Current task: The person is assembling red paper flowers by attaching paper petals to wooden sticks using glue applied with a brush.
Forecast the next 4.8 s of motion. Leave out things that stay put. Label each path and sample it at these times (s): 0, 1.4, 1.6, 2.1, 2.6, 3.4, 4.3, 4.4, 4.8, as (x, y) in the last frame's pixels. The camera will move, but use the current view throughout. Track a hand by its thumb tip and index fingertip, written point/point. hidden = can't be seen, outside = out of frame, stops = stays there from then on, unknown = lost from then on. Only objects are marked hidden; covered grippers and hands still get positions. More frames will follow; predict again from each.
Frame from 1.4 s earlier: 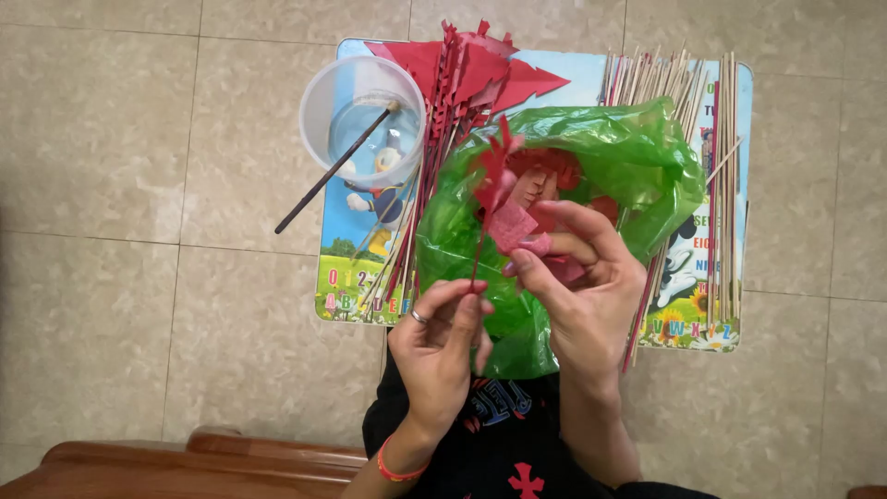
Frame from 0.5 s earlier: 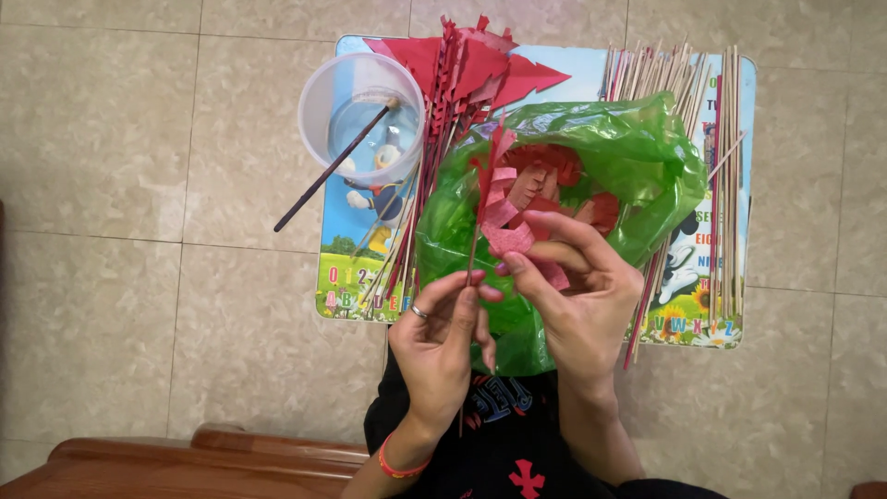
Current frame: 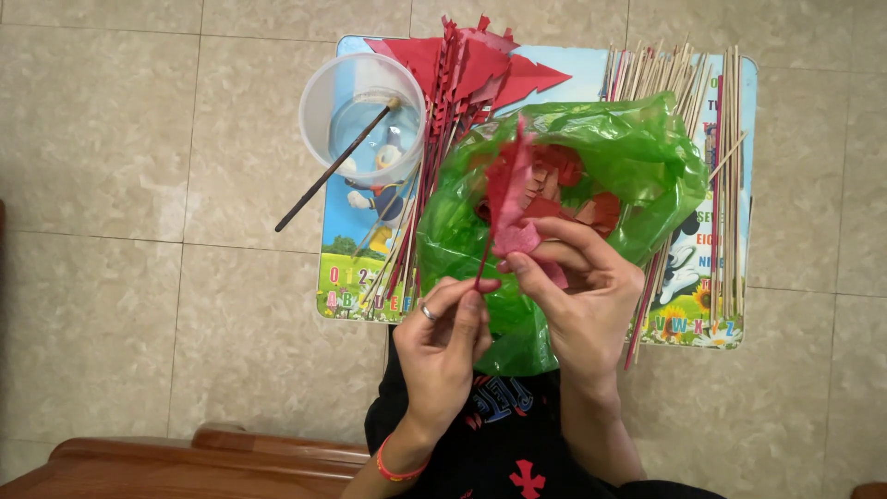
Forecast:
stick with fringed red paper: (491, 238) (491, 243) (501, 248) (509, 250) (488, 242) stops
left hand: (478, 296)/(491, 282) (463, 309)/(492, 320) (470, 310)/(499, 323) (488, 311)/(498, 301) (475, 304)/(484, 291) (470, 304)/(479, 290) (474, 306)/(472, 289) (474, 304)/(470, 288) (461, 302)/(475, 286)
right hand: (517, 258)/(538, 226) (543, 258)/(550, 246) (559, 262)/(561, 247) (558, 258)/(563, 246) (524, 265)/(549, 238) (522, 265)/(541, 238) (512, 278)/(534, 244) (510, 280)/(529, 244) (503, 284)/(522, 254)

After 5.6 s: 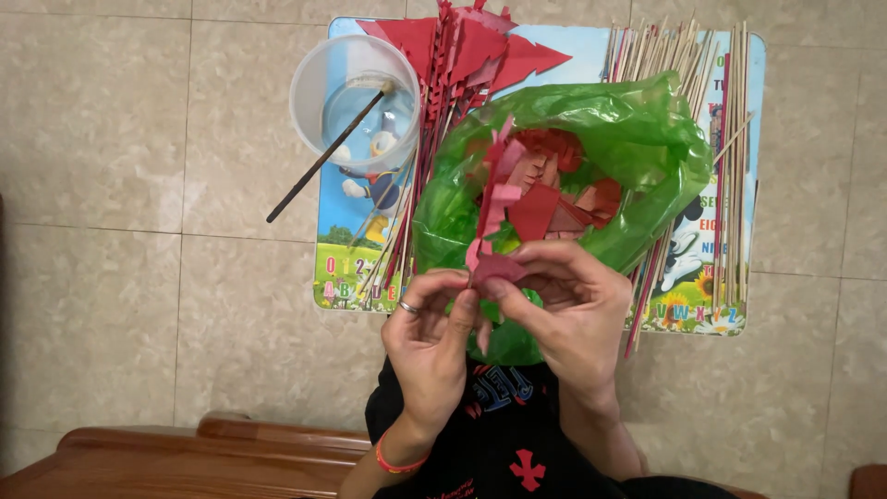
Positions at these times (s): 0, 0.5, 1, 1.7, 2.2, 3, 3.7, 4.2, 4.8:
stick with fringed red paper: (482, 236) (488, 232) (489, 234) (495, 233) (484, 235) (492, 236) (492, 242) (338, 227) (314, 214)
left hand: (469, 296)/(465, 281) (465, 293)/(474, 272) (473, 291)/(471, 273) (480, 294)/(461, 295) (469, 286)/(467, 276) (469, 286)/(467, 264) (468, 286)/(466, 270) (346, 263)/(347, 249) (320, 246)/(319, 235)
right hand: (497, 285)/(515, 251) (499, 277)/(517, 248) (497, 277)/(518, 248) (493, 280)/(511, 249) (491, 278)/(507, 255) (488, 283)/(504, 255) (485, 284)/(489, 266) (371, 183)/(375, 159) (369, 182)/(382, 168)

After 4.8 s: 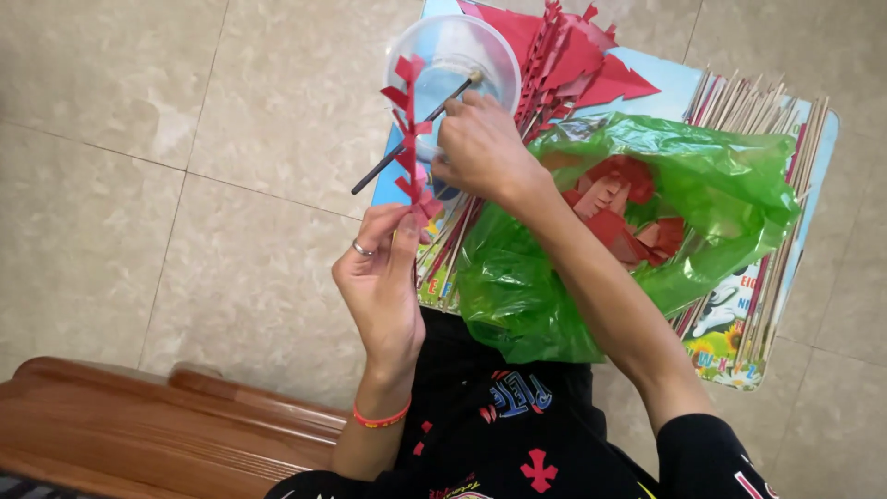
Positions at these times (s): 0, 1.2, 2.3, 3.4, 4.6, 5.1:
stick with fringed red paper: (416, 187) (483, 135) (525, 152) hidden hidden hidden
left hand: (415, 222)/(415, 210) (480, 174)/(483, 161) (508, 182)/(527, 177) (524, 160)/(518, 142) (600, 218)/(596, 182) (605, 206)/(599, 181)
right hand: (441, 161)/(457, 150) (521, 216)/(512, 163) (519, 258)/(576, 174) (753, 283)/(809, 267) (711, 273)/(764, 246) (799, 283)/(873, 260)

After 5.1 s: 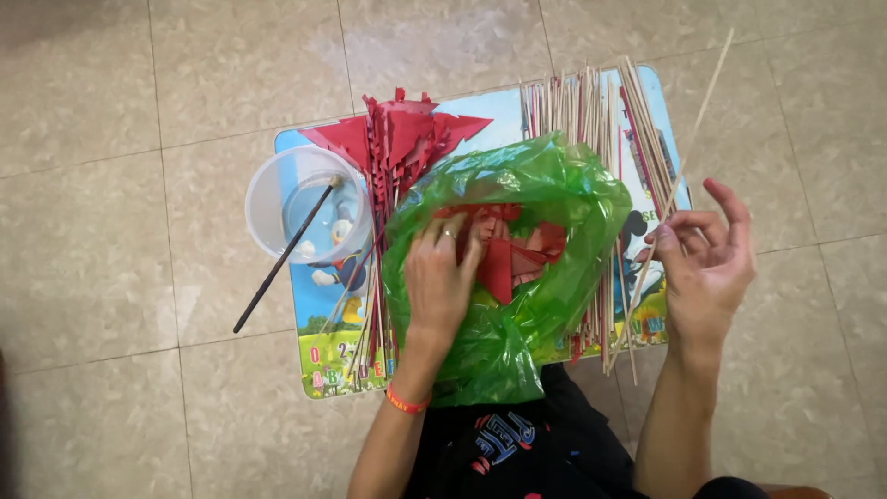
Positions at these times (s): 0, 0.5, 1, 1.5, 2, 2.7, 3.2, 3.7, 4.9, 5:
dark-handled glue brush: (286, 255) (286, 255) (286, 255) (286, 255) (286, 255) (286, 255) (300, 252) (375, 171) (416, 238) (422, 248)
thin wooden stick: (668, 205) (656, 213) (601, 244) (567, 262) (362, 256) (269, 388) (310, 325) (293, 327) (332, 306) (331, 306)
left hand: (476, 232)/(461, 214) (488, 219)/(476, 199) (469, 198)/(478, 202) (470, 234)/(479, 209) (378, 273)/(380, 251) (246, 372)/(253, 350) (317, 334)/(327, 327) (296, 330)/(292, 303) (325, 300)/(326, 275) (327, 299)/(327, 275)
right hand: (661, 229)/(711, 182) (655, 236)/(707, 189) (604, 243)/(643, 188) (572, 264)/(613, 209) (429, 288)/(427, 264) (302, 260)/(295, 241) (282, 276)/(287, 250) (364, 144)/(368, 169) (435, 214)/(423, 236) (431, 222)/(424, 246)

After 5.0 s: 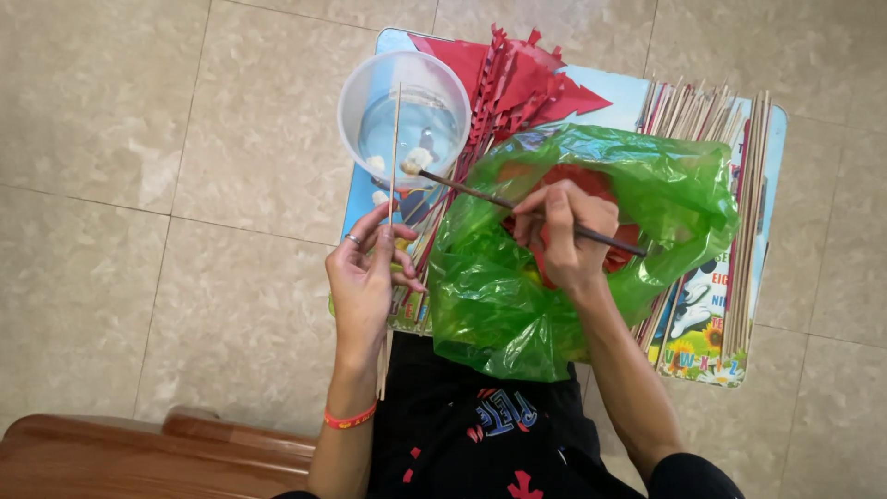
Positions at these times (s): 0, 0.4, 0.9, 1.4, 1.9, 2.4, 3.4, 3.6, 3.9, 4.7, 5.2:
dark-handled glue brush: (524, 209) (518, 196) (513, 184) (500, 167) (508, 211) (518, 169) (436, 186) stops
thin wooden stick: (389, 237) (395, 241) (397, 240) (397, 242) (392, 239) (391, 238) (721, 328) (710, 329) (716, 308) (675, 285) (658, 315)
pink-red notched triangular paper: hidden hidden hidden hidden hidden hidden hidden hidden hidden (560, 222) (602, 273)
left hand: (390, 228)/(392, 203) (397, 229)/(396, 203) (402, 234)/(396, 205) (402, 232)/(396, 205) (397, 229)/(391, 200) (392, 247)/(390, 211) (564, 256)/(569, 246) (568, 243)/(566, 198) (557, 245)/(567, 204) (547, 250)/(562, 206) (588, 306)/(614, 301)
right hand: (556, 186)/(525, 208) (556, 180)/(522, 198) (546, 171)/(518, 185) (526, 163)/(504, 171) (537, 202)/(513, 215) (527, 176)/(527, 151) (727, 339)/(692, 333) (723, 337)/(689, 331) (709, 325)/(682, 319) (673, 295)/(647, 291) (671, 309)/(643, 306)

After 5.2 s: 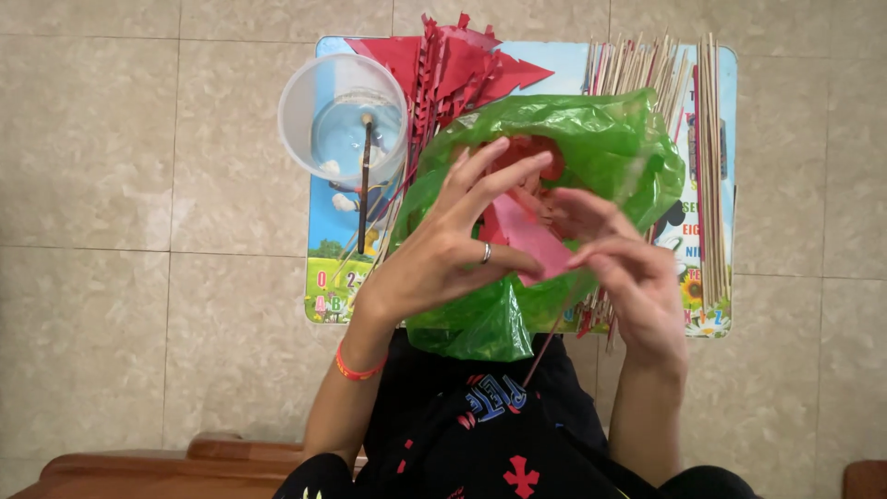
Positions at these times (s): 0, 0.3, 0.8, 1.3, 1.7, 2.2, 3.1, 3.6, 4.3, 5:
thin wooden stick: (582, 270) (551, 264) (535, 267) (512, 259) (504, 255) (494, 265) (520, 291) (514, 287) (522, 288) (520, 270)
pink-red notched triangular paper: (524, 238) (531, 242) (537, 219) (547, 223) (540, 241) (579, 213) (577, 202) (581, 200) (583, 201) (588, 204)
left hand: (518, 272)/(536, 263) (507, 286)/(532, 273) (536, 252)/(540, 233) (508, 258)/(513, 247) (500, 260)/(502, 254) (490, 255)/(499, 248) (520, 286)/(525, 279) (516, 281)/(521, 272) (523, 284)/(527, 268) (522, 248)/(527, 235)
right hand: (591, 263)/(569, 265) (554, 287)/(544, 290) (529, 278)/(528, 257) (544, 283)/(530, 258) (537, 272)/(550, 234) (574, 224)/(581, 197) (570, 212)/(552, 188) (570, 212)/(556, 182) (558, 215)/(560, 187) (556, 217)/(553, 188)

